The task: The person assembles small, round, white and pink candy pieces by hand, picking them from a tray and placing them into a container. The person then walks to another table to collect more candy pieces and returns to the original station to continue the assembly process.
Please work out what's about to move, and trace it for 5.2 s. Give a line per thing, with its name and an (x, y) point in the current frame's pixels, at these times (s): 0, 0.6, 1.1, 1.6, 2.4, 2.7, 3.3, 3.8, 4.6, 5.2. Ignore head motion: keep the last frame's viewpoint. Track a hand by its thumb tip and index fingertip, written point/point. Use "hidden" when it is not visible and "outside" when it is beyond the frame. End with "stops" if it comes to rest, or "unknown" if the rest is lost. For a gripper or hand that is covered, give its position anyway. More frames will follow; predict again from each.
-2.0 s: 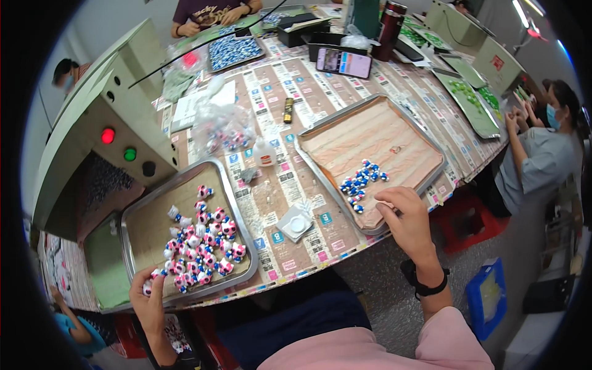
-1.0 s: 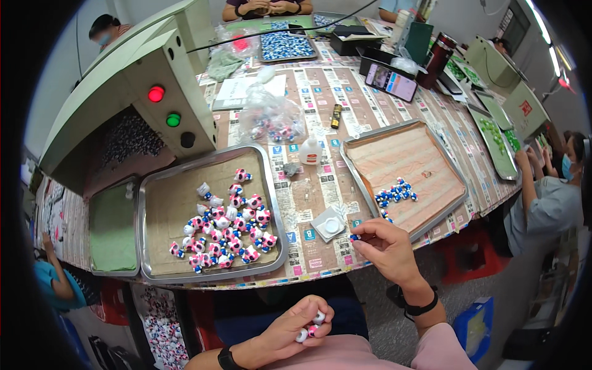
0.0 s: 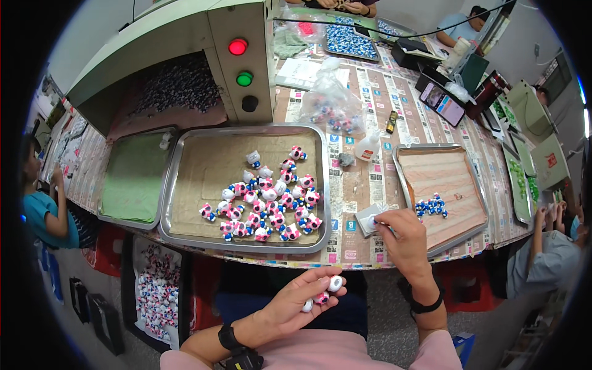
round white and pink figure head: (336, 282) (340, 280) (340, 285) (269, 251) (209, 225) stops
round white and pink figure head: hidden hidden hidden hidden hidden (320, 283) (332, 276) (334, 284) (336, 278) (339, 283)
small blue and white figure body: (376, 222) (351, 280) (347, 285) (281, 253) (216, 229) stops
small blue and white figure body: hidden hidden hidden hidden (444, 214) (442, 215) (396, 243) (384, 224) (357, 269) (348, 285)
left hand: (326, 280)/(339, 269) (333, 286)/(340, 271) (336, 290)/(340, 275) (272, 260)/(271, 243) (256, 270)/(268, 250) (319, 282)/(330, 277) (326, 270)/(338, 265) (322, 278)/(339, 273) (327, 280)/(340, 270) (332, 286)/(342, 276)
right hand: (382, 225)/(382, 219) (355, 286)/(357, 276) (349, 291)/(351, 280) (355, 288)/(358, 276) (449, 227)/(452, 217) (442, 221)/(444, 210) (398, 250)/(397, 238) (388, 229)/(388, 219) (364, 274)/(364, 263) (351, 290)/(353, 278)

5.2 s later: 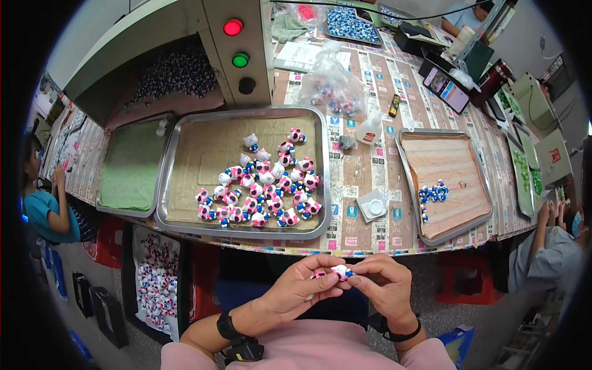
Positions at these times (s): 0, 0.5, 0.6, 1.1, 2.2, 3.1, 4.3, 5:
round white and pink figure head: (339, 272) (336, 273) (330, 275) (183, 207) (190, 203) stops
round white and pink figure head: (319, 274) (315, 274) (306, 274) hidden (327, 284) (334, 270) (341, 273) (177, 192)
small blue and white figure body: (349, 274) (345, 276) (339, 277) (193, 211) stops
small blue and white figure body: hidden hidden hidden hidden (404, 240) (381, 208) (349, 273) (185, 189)
left hand: (332, 275)/(342, 264) (330, 276)/(339, 265) (319, 273)/(328, 263) (182, 211)/(184, 202) (323, 283)/(334, 273) (325, 271)/(336, 260) (336, 278)/(340, 264) (179, 198)/(178, 186)
right hand: (352, 280)/(354, 267) (347, 284)/(350, 272) (346, 284)/(349, 270) (430, 240)/(432, 232) (413, 243)/(408, 231) (384, 212)/(384, 206) (352, 279)/(353, 267) (377, 266)/(377, 257)

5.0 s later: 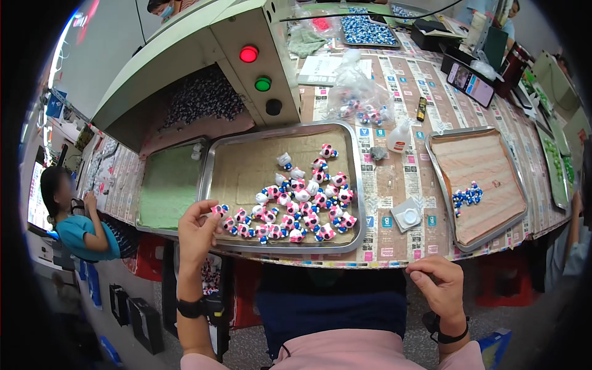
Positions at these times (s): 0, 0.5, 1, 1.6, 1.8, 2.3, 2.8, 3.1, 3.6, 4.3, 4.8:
round white and pink figure head: hidden (257, 250) (370, 290) (378, 279) (377, 280) (371, 281) (373, 276) (379, 274) (379, 280) (244, 196) (243, 197)
small blue and white figure body: (457, 213) (457, 213) (458, 213) (434, 248) (424, 249) (418, 216) (414, 222) (393, 272) (387, 281) (300, 231) (251, 198)
left hand: (220, 216)/(219, 205) (260, 252)/(262, 238) (368, 286)/(379, 286) (374, 282)/(386, 268) (370, 281)/(383, 268) (367, 284)/(378, 271) (366, 280)/(378, 266) (371, 280)/(381, 265) (374, 286)/(381, 272) (252, 207)/(247, 197) (198, 165)/(195, 148)
right hand: (413, 274)/(413, 266) (482, 224)/(482, 216) (459, 220)/(460, 211) (436, 257)/(436, 246) (426, 255)/(425, 243) (426, 221)/(424, 212) (419, 228)/(420, 218) (399, 276)/(400, 265) (390, 287)/(392, 277) (393, 282)/(392, 272) (386, 283)/(385, 275)

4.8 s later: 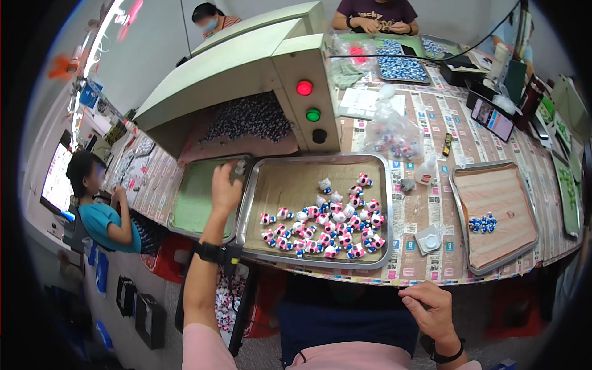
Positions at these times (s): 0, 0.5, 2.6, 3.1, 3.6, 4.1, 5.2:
round white and pink figure head: hidden hidden (401, 285) (402, 290) (388, 281) hidden hidden
round white and pink figure head: hidden hidden (383, 290) (382, 294) (361, 285) hidden (383, 282)
small blue and white figure body: hidden hidden (412, 285) (408, 292) (397, 286) hidden hidden
left hand: (239, 180)/(237, 164) (221, 168)/(220, 160) (393, 287)/(405, 278) (396, 292)/(405, 281) (384, 284)/(388, 272) (359, 238)/(357, 222) (381, 283)/(389, 272)
right hand: (404, 299)/(404, 292) (477, 267)/(478, 259) (418, 290)/(419, 281) (414, 296)/(416, 287) (412, 297)/(414, 286) (428, 294)/(428, 285) (480, 244)/(478, 233)

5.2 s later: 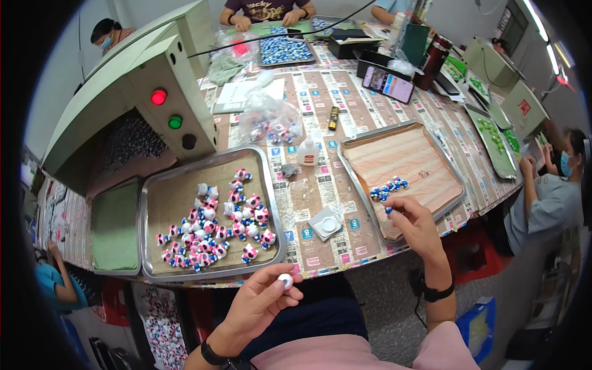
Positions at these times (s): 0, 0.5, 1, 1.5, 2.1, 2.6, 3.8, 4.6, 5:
round white and pink figure head: (285, 280) (295, 278) (299, 278) (305, 281) (300, 295) hidden hidden hidden hidden
small blue and white figure body: (388, 210) (338, 223) (332, 226) (314, 279) (309, 294) hidden hidden hidden hidden
left hand: (282, 283)/(290, 269) (286, 281)/(300, 266) (291, 281)/(303, 265) (298, 284)/(308, 267) (299, 298)/(303, 284) (221, 251)/(220, 242) (343, 298)/(355, 292) (145, 285)/(138, 283) (265, 193)/(258, 189)
right hand: (392, 214)/(386, 204) (343, 228)/(342, 219) (338, 232)/(336, 224) (322, 284)/(317, 273) (317, 300)/(312, 288) (446, 237)/(448, 230) (455, 202)/(455, 196) (472, 225)/(473, 218) (461, 265)/(461, 260)

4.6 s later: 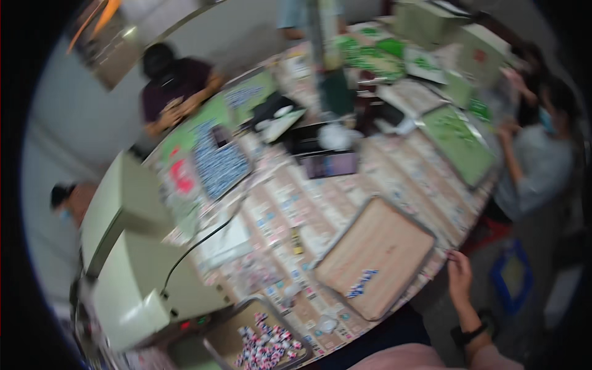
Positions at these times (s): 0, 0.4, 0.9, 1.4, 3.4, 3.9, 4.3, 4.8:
metal tray with green liner: (191, 352) hidden hidden hidden hidden (539, 149) (545, 115) (536, 90)
left hand: outside (281, 305)/(274, 301) (370, 281)/(358, 274) (457, 206)/(448, 200) (528, 161)/(524, 159) (548, 144)/(545, 143) (549, 114)/(548, 113) (542, 93)/(540, 93)
right hand: (450, 263)/(451, 253) (449, 295)/(449, 289) (491, 284)/(490, 280) (493, 298)/(491, 297) (548, 237)/(547, 239) (562, 187)/(562, 190) (560, 156)/(559, 157) (557, 132)/(556, 135)

